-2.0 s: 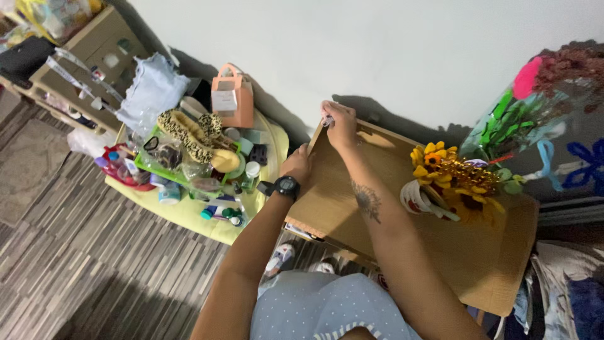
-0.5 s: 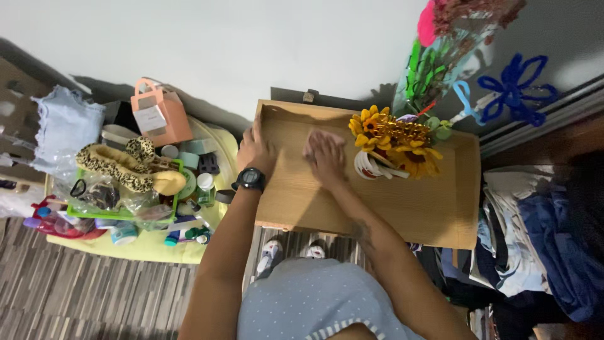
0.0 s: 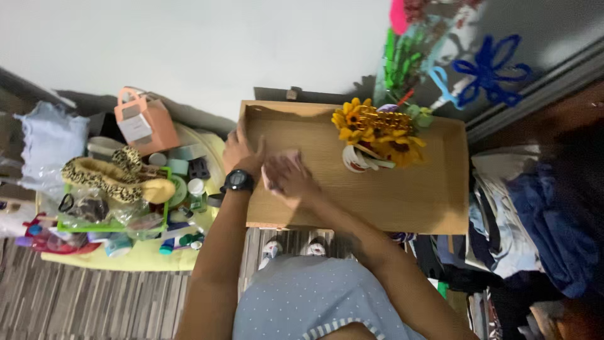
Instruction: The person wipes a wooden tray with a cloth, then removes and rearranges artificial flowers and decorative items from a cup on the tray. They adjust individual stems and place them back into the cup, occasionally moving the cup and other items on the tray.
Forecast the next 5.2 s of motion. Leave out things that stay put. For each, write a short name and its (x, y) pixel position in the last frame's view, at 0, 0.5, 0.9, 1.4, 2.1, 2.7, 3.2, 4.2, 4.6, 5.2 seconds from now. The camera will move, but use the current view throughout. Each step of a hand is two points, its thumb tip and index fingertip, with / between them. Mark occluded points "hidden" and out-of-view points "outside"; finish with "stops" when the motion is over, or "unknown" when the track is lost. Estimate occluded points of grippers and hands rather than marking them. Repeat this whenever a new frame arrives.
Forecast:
pink cloth: (281, 168) (397, 191) (402, 188) (397, 189) (398, 161) (399, 139) (425, 174) (392, 111) (468, 121) (465, 166)
white cup: (356, 159) (356, 159) (362, 154) (314, 170) (283, 172) stops
sunflower bunch with gold birthday topper: (379, 130) (379, 130) (376, 129) (318, 143) (284, 143) (281, 144) (280, 143) (286, 142) (285, 140) (281, 140)
wrapped bouquet with pink tulip: (413, 47) (413, 47) (407, 48) (328, 48) (266, 46) (261, 48) (254, 49) (265, 44) (260, 38) (257, 37)
blue pipe-cleaner flower: (484, 74) (484, 74) (479, 69) (398, 77) (339, 62) (338, 56) (335, 55) (342, 55) (338, 50) (336, 49)
green eucalyptus sprig: (419, 116) (419, 116) (416, 113) (350, 126) (308, 117) (306, 118) (305, 117) (310, 115) stops
bunch of white plastic utensils: (372, 162) (372, 162) (370, 159) (321, 171) (290, 173) (285, 174) (288, 173) stops
left hand: (264, 137)/(238, 116) (354, 173)/(342, 132) (370, 168)/(356, 135) (325, 182)/(309, 161) (298, 178)/(272, 154) (295, 179)/(271, 156) (296, 179)/(273, 157) (299, 177)/(276, 155) stops
right hand: (268, 191)/(264, 163) (375, 199)/(383, 180) (379, 195)/(392, 180) (376, 198)/(387, 182) (300, 146)/(296, 128) (382, 147)/(384, 130) (412, 179)/(421, 164) (387, 102)/(386, 109) (462, 120)/(473, 119) (452, 177)/(462, 163)

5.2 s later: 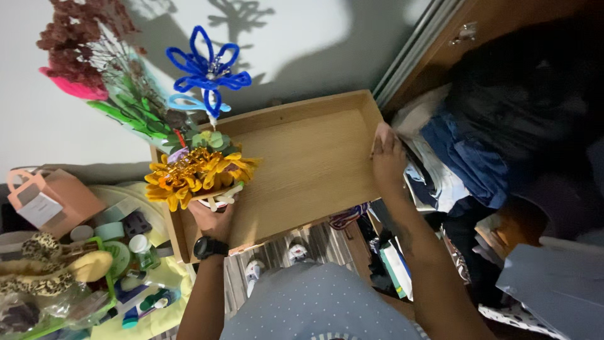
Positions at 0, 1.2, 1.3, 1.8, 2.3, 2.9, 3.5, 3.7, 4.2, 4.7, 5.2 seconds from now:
pink cloth: (382, 135) (348, 133) (336, 130) (260, 191) (360, 165) (336, 123) (272, 152) (318, 134) (322, 207) (305, 214) (246, 264)
white cup: (217, 200) (218, 204) (218, 202) (219, 200) (219, 202) (219, 202) (219, 201) (220, 200) (221, 202) (235, 193) (232, 199)
sunflower bunch with gold birthday topper: (200, 174) (203, 178) (203, 176) (203, 174) (203, 175) (204, 176) (202, 174) (204, 175) (210, 173) (225, 165) (226, 167)
wrapped bouquet with pink tulip: (118, 87) (119, 94) (117, 92) (118, 88) (117, 86) (118, 90) (119, 91) (121, 94) (127, 109) (141, 102) (140, 109)
blue pipe-cleaner flower: (208, 74) (210, 75) (211, 74) (211, 72) (211, 74) (215, 76) (210, 75) (214, 76) (219, 81) (226, 69) (227, 75)
green eucalyptus sprig: (211, 142) (208, 144) (208, 143) (209, 141) (209, 141) (210, 144) (209, 144) (211, 145) (208, 148) (225, 139) (224, 143)
bunch of white plastic utensils: (223, 199) (223, 202) (223, 200) (224, 198) (224, 200) (223, 201) (223, 200) (224, 199) (226, 202) (241, 192) (240, 196)
left hand: (236, 198)/(201, 185) (239, 199)/(205, 187) (239, 199)/(207, 187) (237, 199)/(205, 187) (239, 198)/(207, 186) (234, 201)/(209, 191) (236, 200)/(204, 187) (236, 200)/(207, 187) (235, 203)/(203, 189) (250, 194)/(217, 181) (242, 206)/(207, 182)
right hand: (376, 149)/(379, 134) (331, 142)/(351, 123) (320, 141)/(339, 122) (260, 217)/(259, 183) (347, 178)/(362, 158) (327, 125)/(341, 113) (273, 164)/(277, 152) (316, 135)/(323, 127) (333, 198)/(345, 182) (316, 195)/(318, 187) (281, 187)/(283, 171)

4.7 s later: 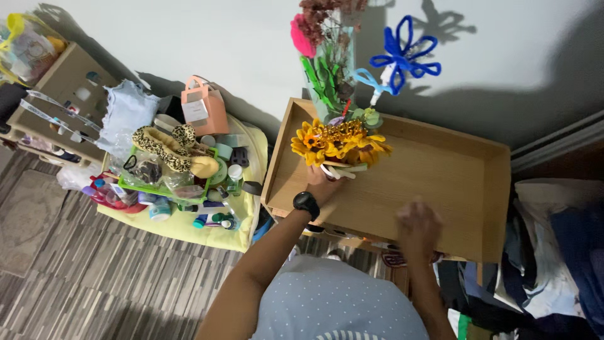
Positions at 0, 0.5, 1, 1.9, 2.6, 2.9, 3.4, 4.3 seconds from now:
sunflower bunch with gold birthday topper: (340, 143) (344, 144) (340, 143) (345, 145) (330, 128) (323, 124) (336, 138) (445, 177)
wrapped bouquet with pink tulip: (326, 59) (332, 63) (340, 64) stops
blue pipe-cleaner flower: (402, 59) (409, 63) (415, 61) stops
left hand: (346, 178)/(324, 153) (337, 184)/(319, 149) (326, 169)/(290, 137) (332, 145)/(327, 140) (296, 128)/(294, 110) (284, 125)/(281, 104) (285, 133)/(289, 119) (403, 184)/(402, 167)
right hand: (403, 212)/(409, 206) (384, 185)/(393, 172) (367, 159)/(386, 132) (378, 147)/(379, 139) (420, 150)/(425, 142) (414, 156)/(415, 151) (386, 176)/(393, 161) (406, 198)/(410, 190)

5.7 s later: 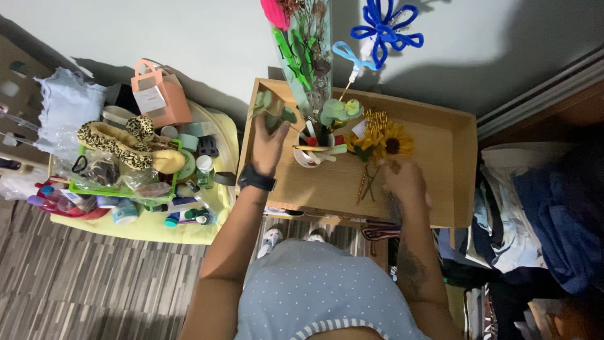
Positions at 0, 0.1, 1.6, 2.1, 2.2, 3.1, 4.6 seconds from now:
green eucalyptus sprig: (341, 111) (341, 111) (341, 111) (345, 119) (344, 111) (372, 110) (392, 137)
green eucalyptus sprig: (272, 107) (283, 103) (302, 90) (286, 97) (284, 95) (353, 115) hidden
round wooden topper: (311, 148) (311, 148) (311, 148) (311, 148) (311, 148) hidden (266, 130)
left hand: (285, 124)/(272, 108) (293, 121)/(285, 111) (319, 105)/(307, 87) (302, 111)/(291, 97) (301, 109)/(290, 101) (361, 130)/(359, 106) (255, 126)/(248, 113)
right hand: (383, 164)/(387, 171) (378, 156)/(387, 147) (321, 142)/(320, 133) (339, 140)/(343, 127) (342, 135)/(347, 118) (361, 138)/(369, 122) (323, 141)/(323, 126)

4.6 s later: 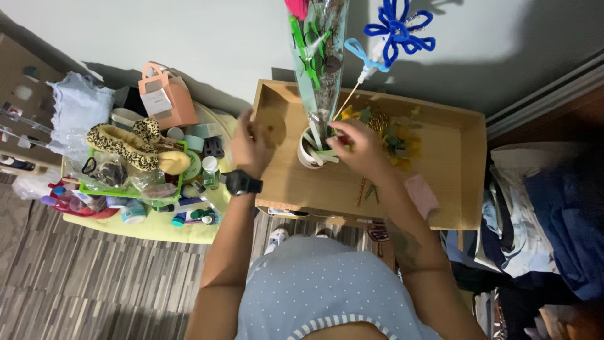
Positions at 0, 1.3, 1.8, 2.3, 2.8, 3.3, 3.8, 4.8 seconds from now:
wrapped bouquet with pink tulip: (317, 52) (317, 52) (317, 52) (317, 52) (317, 52) (317, 52) (317, 52) (305, 62)
blue pipe-cleaner flower: (396, 33) (396, 33) (396, 33) (396, 33) (396, 33) (396, 33) (396, 33) (370, 93)
small yellow flower: hidden (354, 119) (342, 121) (341, 113) (439, 102) (402, 126) (401, 127) hidden
bunch of white plastic utensils: (319, 149) (327, 147) (316, 136) (313, 133) (311, 133) (307, 135) (305, 133) hidden
left hand: (260, 126)/(253, 113) (330, 157)/(329, 131) (323, 143)/(319, 129) (322, 136)/(317, 123) (320, 134)/(314, 117) (320, 133)/(313, 116) (319, 134)/(307, 113) (321, 141)/(312, 115)
right hand: (328, 142)/(328, 126) (328, 157)/(327, 140) (337, 136)/(345, 120) (338, 120)/(347, 111) (435, 110)/(447, 105) (397, 129)/(409, 126) (391, 131)/(405, 119) (337, 136)/(338, 128)

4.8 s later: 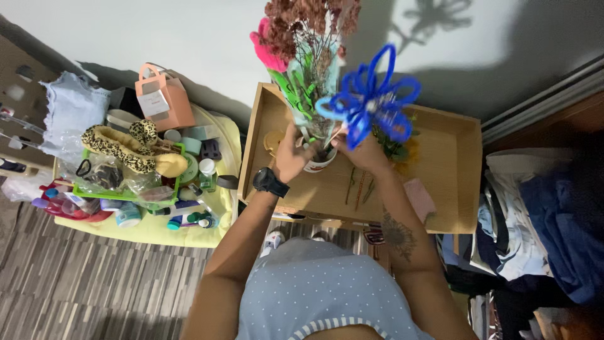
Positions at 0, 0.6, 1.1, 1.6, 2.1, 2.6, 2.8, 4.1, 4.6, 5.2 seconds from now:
wrapped bouquet with pink tulip: (307, 71) (327, 70) (341, 71) (329, 69) (335, 69) (331, 72) (331, 72) (331, 72) (335, 75) (327, 71)
blue pipe-cleaner flower: (372, 102) (400, 108) (408, 93) (576, 74) outside outside outside outside outside outside
left hand: (318, 145)/(309, 119) (322, 138)/(312, 121) (322, 123)/(319, 113) (317, 121)/(313, 112) stops
right hand: (335, 140)/(335, 132) (340, 136)/(342, 125) (351, 128)/(351, 116) (462, 99)/(457, 96) outside outside outside outside outside (410, 9)/outside

